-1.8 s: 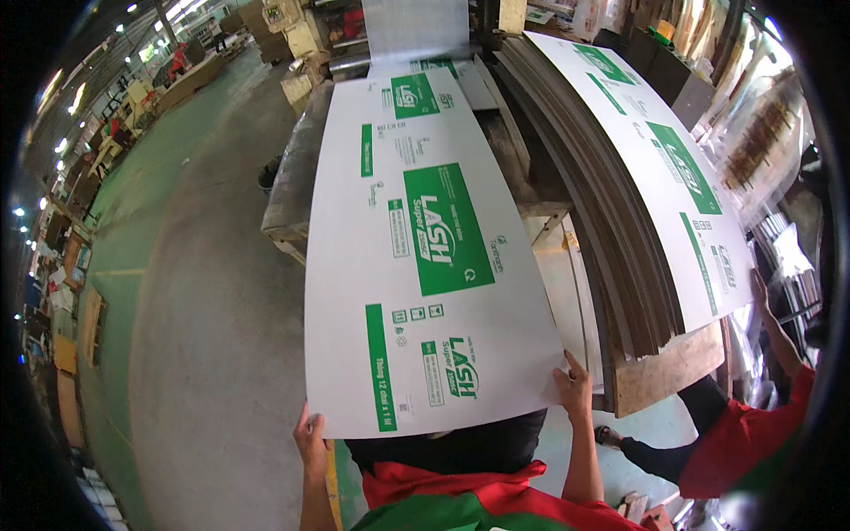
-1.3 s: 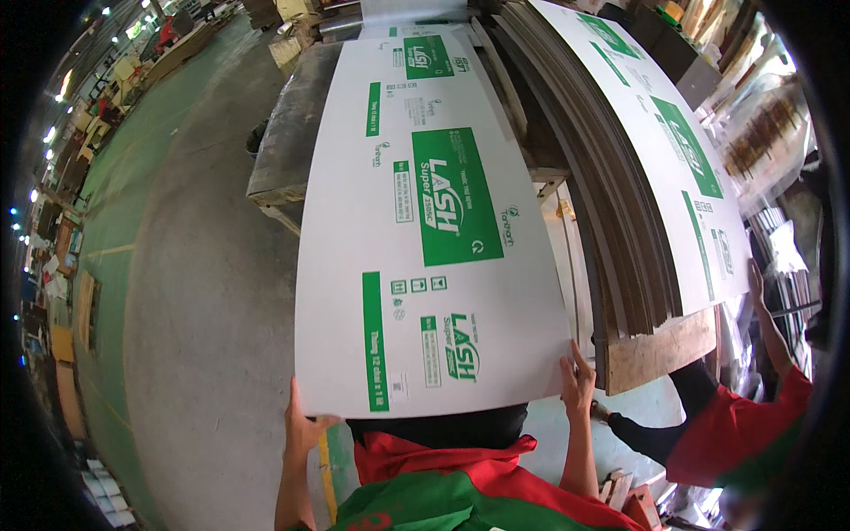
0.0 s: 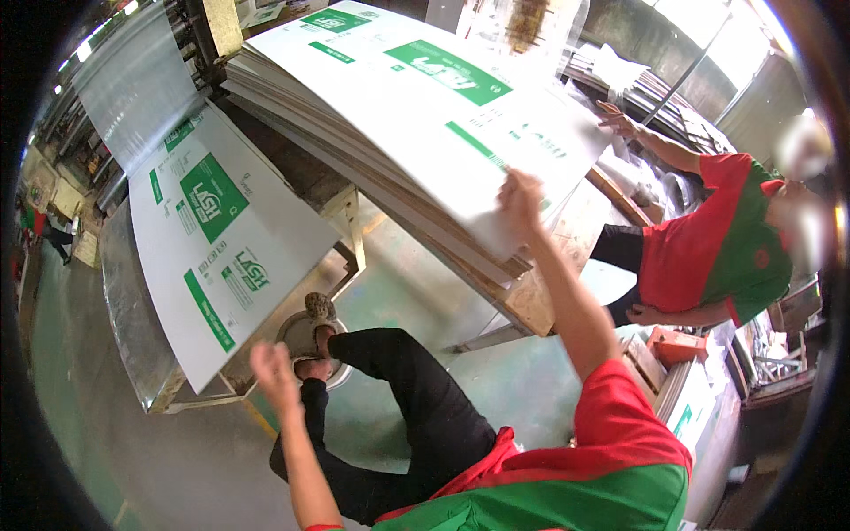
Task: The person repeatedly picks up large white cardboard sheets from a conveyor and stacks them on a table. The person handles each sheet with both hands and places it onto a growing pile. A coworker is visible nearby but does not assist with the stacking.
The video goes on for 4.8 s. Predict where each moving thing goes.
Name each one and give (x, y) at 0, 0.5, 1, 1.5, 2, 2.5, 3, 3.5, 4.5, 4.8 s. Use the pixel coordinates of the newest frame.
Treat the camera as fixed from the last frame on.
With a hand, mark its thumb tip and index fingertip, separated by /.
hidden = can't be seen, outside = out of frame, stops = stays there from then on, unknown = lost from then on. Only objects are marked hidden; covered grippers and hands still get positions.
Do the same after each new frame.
white cardboard sheet with green print: (432, 100) (453, 140) (336, 349) (315, 398) (303, 401) (260, 370) (265, 350) hidden hidden hidden
white cardboard sheet with green print: hidden (461, 125) (461, 125) (461, 125) (461, 125) (461, 125) (528, 122) (691, 319) outside outside
left hand: (277, 344)/(258, 338) (463, 250)/(468, 251) (358, 519)/(362, 514) outside outside (366, 528)/(299, 511) (336, 494)/(294, 505) (612, 506)/(588, 474) outside outside
right hand: (506, 163)/(509, 182) (595, 213)/(592, 213) (559, 339)/(554, 323) (516, 365)/(509, 348) (536, 377)/(530, 362) (486, 339)/(478, 325) (624, 282)/(638, 247) (640, 501)/(638, 505) (620, 384)/(612, 370) (644, 386)/(636, 373)

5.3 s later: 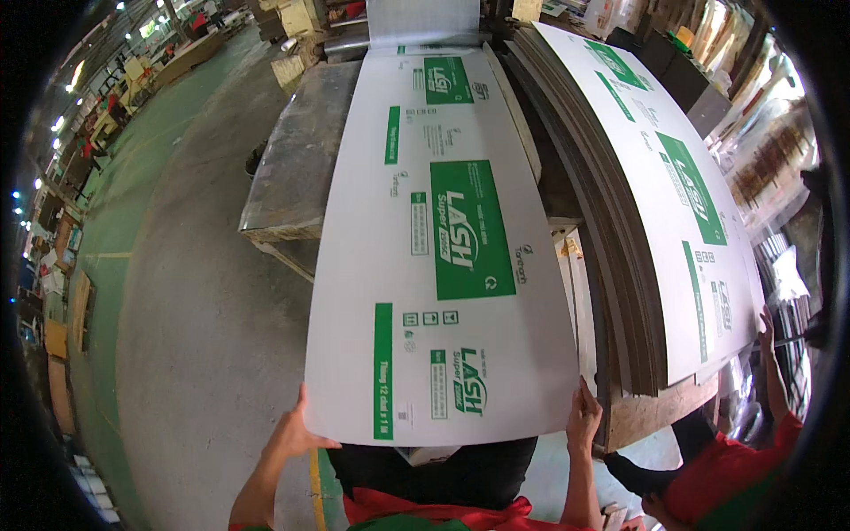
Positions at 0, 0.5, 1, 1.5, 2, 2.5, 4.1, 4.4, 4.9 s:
white cardboard sheet with green print: (441, 239) (456, 179) (495, 191) (495, 191) (495, 191) (495, 191) hidden hidden hidden
white cardboard sheet with green print: (667, 192) (667, 192) (669, 188) (633, 252) (504, 255) (434, 286) (576, 432) (576, 432) hidden
white cardboard sheet with green print: hidden hidden hidden (687, 199) (687, 199) (687, 199) (664, 301) (598, 378) (478, 400)
left hand: (340, 446)/(312, 376) (340, 333)/(307, 281) (396, 335)/(382, 321) (510, 380)/(507, 362) (312, 421)/(300, 392) (344, 475)/(302, 419) (478, 381)/(485, 370) (419, 447)/(423, 428) (333, 476)/(331, 454)
right hand: (580, 388)/(583, 376) (558, 290)/(568, 279) (651, 355)/(670, 336) (548, 458)/(559, 437) (590, 438)/(592, 427) (577, 418)/(581, 404) (577, 429)/(591, 419) (615, 495)/(634, 494) (536, 471)/(545, 450)

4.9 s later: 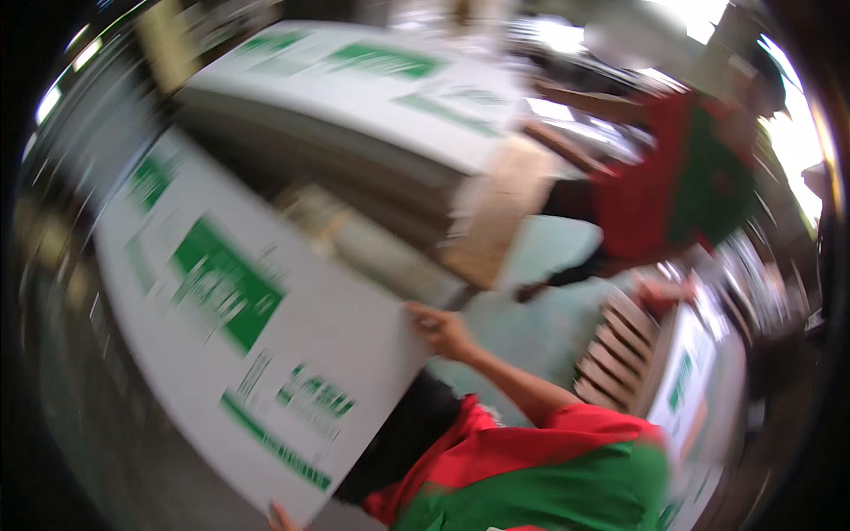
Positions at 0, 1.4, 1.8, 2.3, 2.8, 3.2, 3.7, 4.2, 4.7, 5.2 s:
white cardboard sheet with green print: (239, 305) (168, 294) (178, 260) (107, 213) (107, 213) (107, 213) (107, 213) hidden hidden hidden
white cardboard sheet with green print: (379, 82) (379, 82) (379, 82) (386, 144) (337, 321) (246, 404) (232, 402) (186, 339) (179, 276) (154, 250)
left hand: (270, 493)/(263, 478) (261, 471)/(210, 443) (202, 415)/(166, 422) (343, 300)/(360, 289) (288, 523)/(274, 507) outside/(302, 530) outside (273, 493)/(254, 489) (210, 414)/(203, 420) (266, 394)/(247, 393)
right hand: (427, 333)/(409, 307) (350, 266)/(351, 257) (319, 229)/(312, 201) (379, 268)/(389, 233) (490, 321)/(494, 293) (451, 353)/(438, 319) (468, 348)/(459, 322) (422, 313)/(419, 295) (332, 242)/(336, 229) (436, 233)/(421, 206)

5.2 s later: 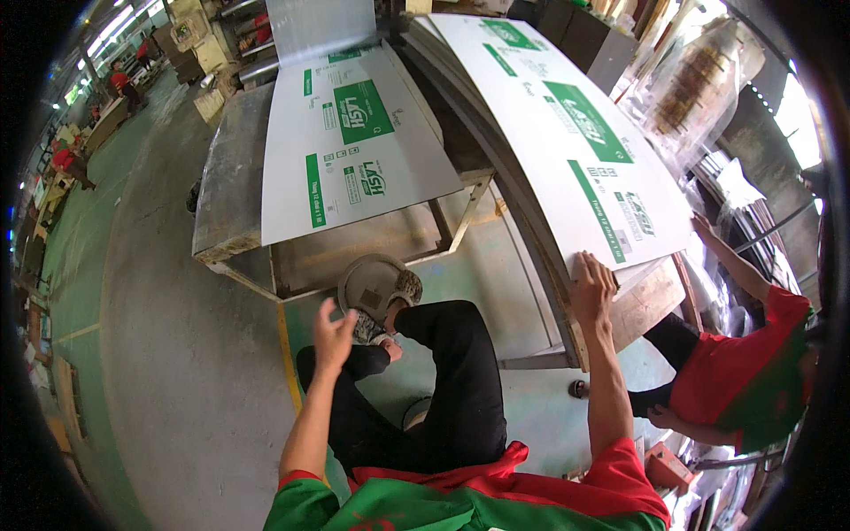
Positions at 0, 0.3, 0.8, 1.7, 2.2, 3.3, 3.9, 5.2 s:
white cardboard sheet with green print: (564, 133) (557, 161) (471, 229) (372, 268) (363, 220) (362, 151) hidden hidden
white cardboard sheet with green print: hidden (582, 136) (582, 136) (582, 136) (582, 136) (556, 153) (401, 232) (372, 237)
left hand: (352, 312)/(330, 300) (443, 305)/(448, 290) (352, 422)/(331, 390) (296, 439)/(279, 422) (294, 387)/(279, 376) (519, 268)/(519, 274) (321, 421)/(316, 409) (304, 404)/(285, 391)
right hand: (578, 277)/(583, 249) (492, 332)/(490, 314) (622, 372)/(617, 362) (551, 363)/(552, 349) (541, 321)/(541, 307) (571, 243)/(551, 236) (577, 343)/(576, 330) (540, 337)/(539, 328)

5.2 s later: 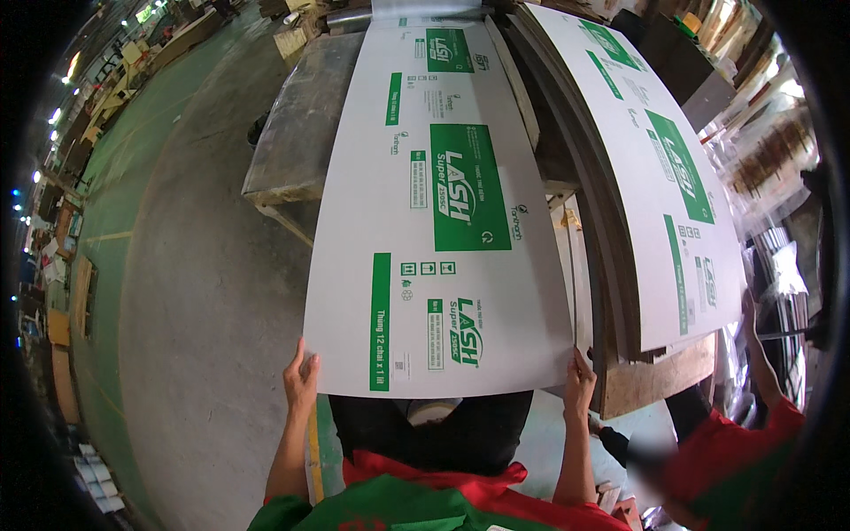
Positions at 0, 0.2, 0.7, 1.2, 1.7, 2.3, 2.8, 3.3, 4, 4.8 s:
white cardboard sheet with green print: (438, 206) (442, 180) (439, 143) (428, 81) (428, 81) (428, 81) (428, 81) hidden hidden hidden
white cardboard sheet with green print: (653, 166) (653, 166) (653, 166) (620, 231) (491, 300) (442, 325) (440, 333) (451, 250) (443, 88) (443, 88)
white cardboard sheet with green print: hidden hidden hidden hidden (666, 220) (666, 220) (666, 220) (666, 220) (665, 246) (565, 333)
left hand: (316, 358)/(301, 339) (320, 312)/(307, 297) (335, 252)/(302, 250) (435, 366)/(468, 357) (342, 457)/(342, 442) (367, 491)/(340, 451) (351, 507)/(321, 461) (362, 415)/(332, 367) (504, 381)/(502, 353) (404, 482)/(405, 460)
right hand: (573, 362)/(575, 351) (571, 318)/(572, 307) (617, 354)/(646, 337) (481, 467)/(493, 452) (578, 463)/(578, 455) (560, 442)/(567, 428) (560, 470)/(567, 457) (567, 366)/(570, 355) (611, 405)/(619, 400) (605, 477)/(596, 472)

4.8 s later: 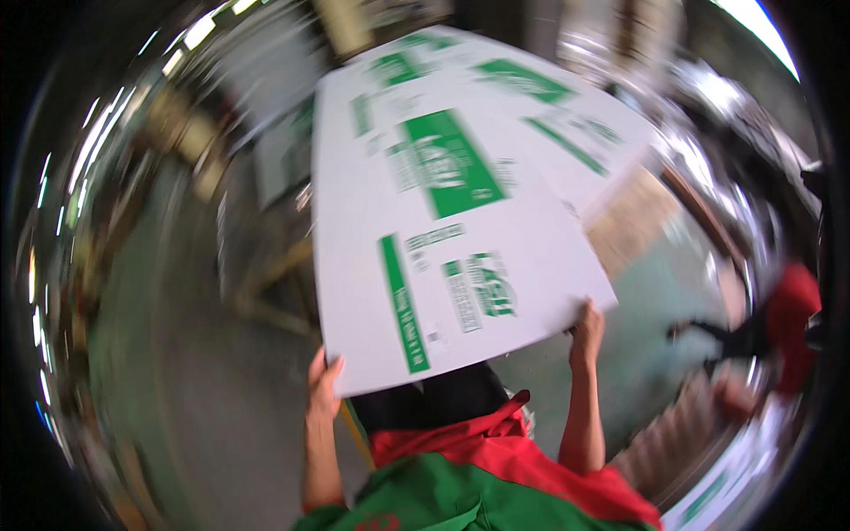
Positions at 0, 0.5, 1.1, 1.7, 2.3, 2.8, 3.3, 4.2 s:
white cardboard sheet with green print: (438, 199) (355, 234) (357, 243) (355, 198) (329, 173) stops
white cardboard sheet with green print: (545, 106) (545, 106) (545, 106) (545, 106) (544, 112) (553, 130) (473, 196) (401, 320)
left hand: (338, 360)/(337, 342) (332, 398)/(314, 395) (371, 444)/(321, 415) (336, 342)/(298, 325) (391, 282)/(363, 268) (489, 277)/(488, 272) (436, 329)/(437, 334) (415, 493)/(385, 483)
right hand: (584, 300)/(574, 304) (523, 278)/(524, 265) (561, 314)/(557, 308) (475, 234)/(482, 226) (610, 224)/(617, 207) (595, 188)/(591, 200) (672, 236)/(662, 233) (608, 353)/(606, 344)

